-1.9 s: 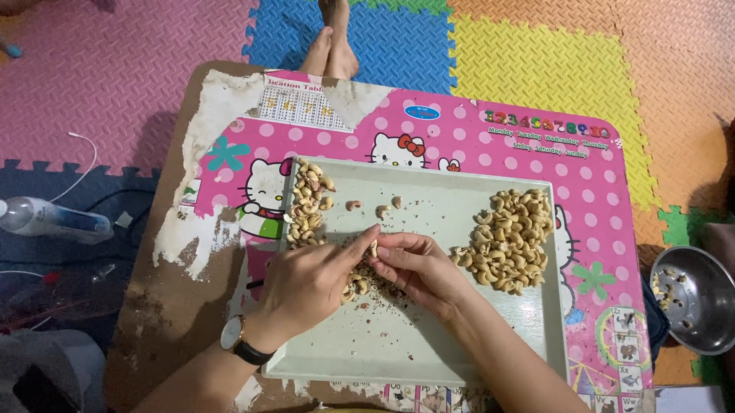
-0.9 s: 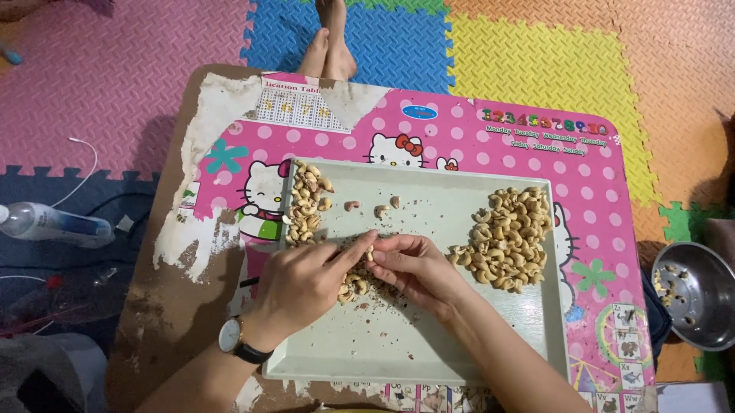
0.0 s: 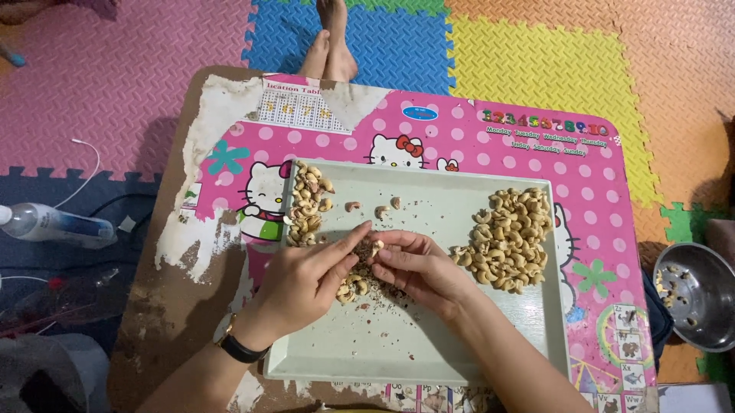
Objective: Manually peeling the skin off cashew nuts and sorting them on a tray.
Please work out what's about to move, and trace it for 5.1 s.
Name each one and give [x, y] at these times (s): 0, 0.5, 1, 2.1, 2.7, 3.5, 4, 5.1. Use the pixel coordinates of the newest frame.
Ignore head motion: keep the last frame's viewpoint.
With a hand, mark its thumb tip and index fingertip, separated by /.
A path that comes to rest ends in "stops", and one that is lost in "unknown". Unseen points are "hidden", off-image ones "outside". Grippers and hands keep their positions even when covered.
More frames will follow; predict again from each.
small dark peeling knife: [333, 264] [334, 265] [334, 266] [328, 236] [307, 225] [311, 233] [332, 263] [335, 261]
cashew nut: hidden hidden hidden hidden hidden [337, 210] [377, 241] [376, 245]
left hand: [354, 253]/[374, 222] [356, 257]/[378, 232] [349, 255]/[375, 235] [338, 240]/[327, 249] [315, 227]/[315, 221] [313, 236]/[325, 228] [342, 264]/[369, 225] [342, 255]/[372, 234]
right hand: [385, 254]/[373, 240] [385, 255]/[374, 245] [384, 255]/[375, 248] [411, 239]/[405, 228] [398, 228]/[369, 221] [340, 224]/[335, 211] [383, 253]/[377, 233] [381, 253]/[375, 236]

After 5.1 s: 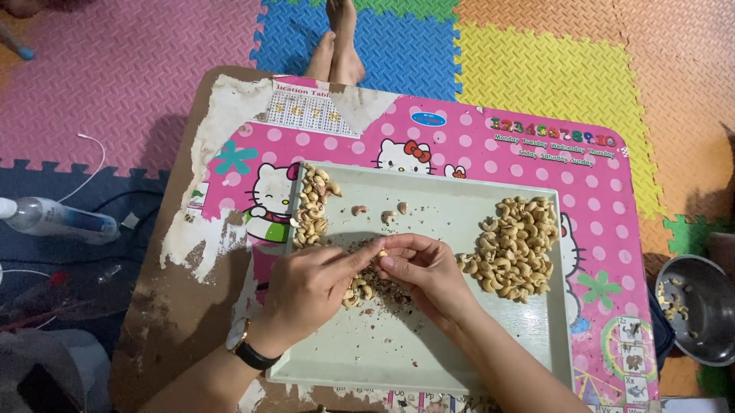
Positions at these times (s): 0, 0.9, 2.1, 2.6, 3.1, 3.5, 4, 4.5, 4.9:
left hand: [349, 262]/[380, 242] [348, 275]/[381, 248] [348, 277]/[381, 249] [350, 269]/[378, 246] stops

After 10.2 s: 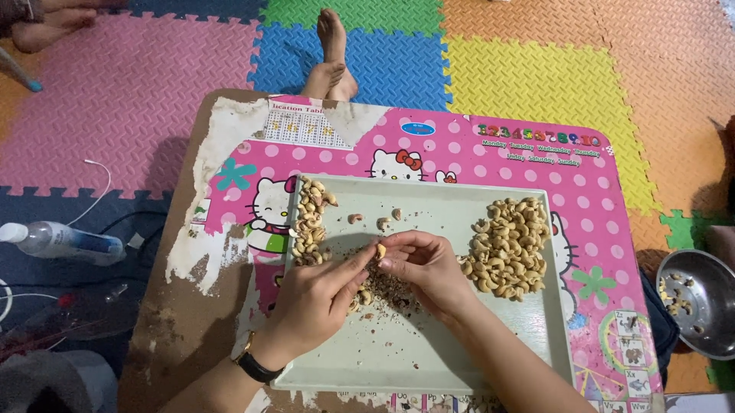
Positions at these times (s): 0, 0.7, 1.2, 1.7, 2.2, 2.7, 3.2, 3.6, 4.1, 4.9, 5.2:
left hand: [358, 274]/[378, 240] [348, 269]/[372, 242] [354, 274]/[378, 237] [352, 273]/[378, 237] [346, 265]/[371, 235] [356, 275]/[381, 237] [341, 271]/[378, 239] [356, 274]/[382, 240] [350, 268]/[378, 237] [352, 269]/[374, 233] [357, 272]/[379, 238]
right hand: [387, 266]/[385, 244] [387, 265]/[385, 251] [386, 267]/[379, 248] [388, 268]/[383, 253] [389, 263]/[377, 249] [388, 265]/[380, 246] [388, 266]/[387, 255] [389, 265]/[384, 253] [391, 264]/[378, 251] [383, 270]/[378, 252] [381, 272]/[383, 259]

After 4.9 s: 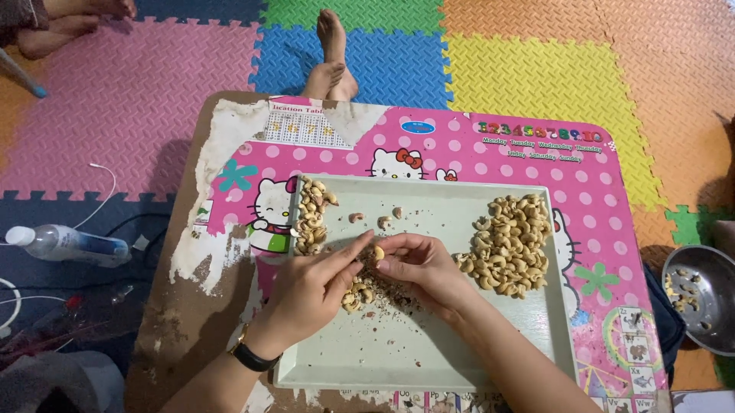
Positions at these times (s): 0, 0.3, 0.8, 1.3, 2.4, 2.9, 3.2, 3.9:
small dark peeling knife: hidden hidden hidden hidden hidden [348, 259] [348, 270] [357, 279]
left hand: [351, 266]/[372, 231] [356, 269]/[377, 235] [349, 270]/[382, 239] [351, 271]/[378, 241] [354, 272]/[378, 242] [345, 263]/[358, 241] [356, 269]/[344, 273] [348, 280]/[358, 268]
right hand: [383, 268]/[378, 250] [381, 270]/[382, 257] [377, 274]/[386, 264] [378, 271]/[384, 264] [377, 271]/[383, 261] [380, 262]/[370, 251] [389, 258]/[385, 249] [446, 259]/[424, 237]

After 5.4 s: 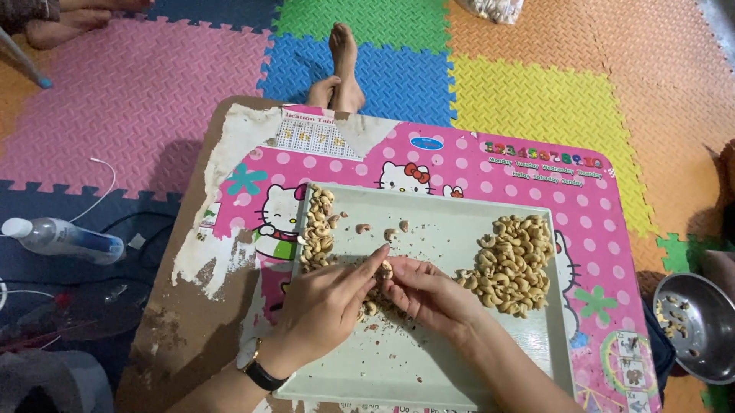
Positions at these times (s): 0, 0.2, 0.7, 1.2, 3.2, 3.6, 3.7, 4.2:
cashew nut: [386, 270] [387, 267] [395, 267] [397, 269] [390, 269] [383, 294] [387, 283] [380, 271]
right hand: [399, 271]/[384, 265] [400, 272]/[385, 264] [404, 274]/[393, 256] [405, 277]/[399, 260] [401, 283]/[389, 262] [394, 303]/[381, 285] [397, 298]/[383, 275] [388, 279]/[378, 262]

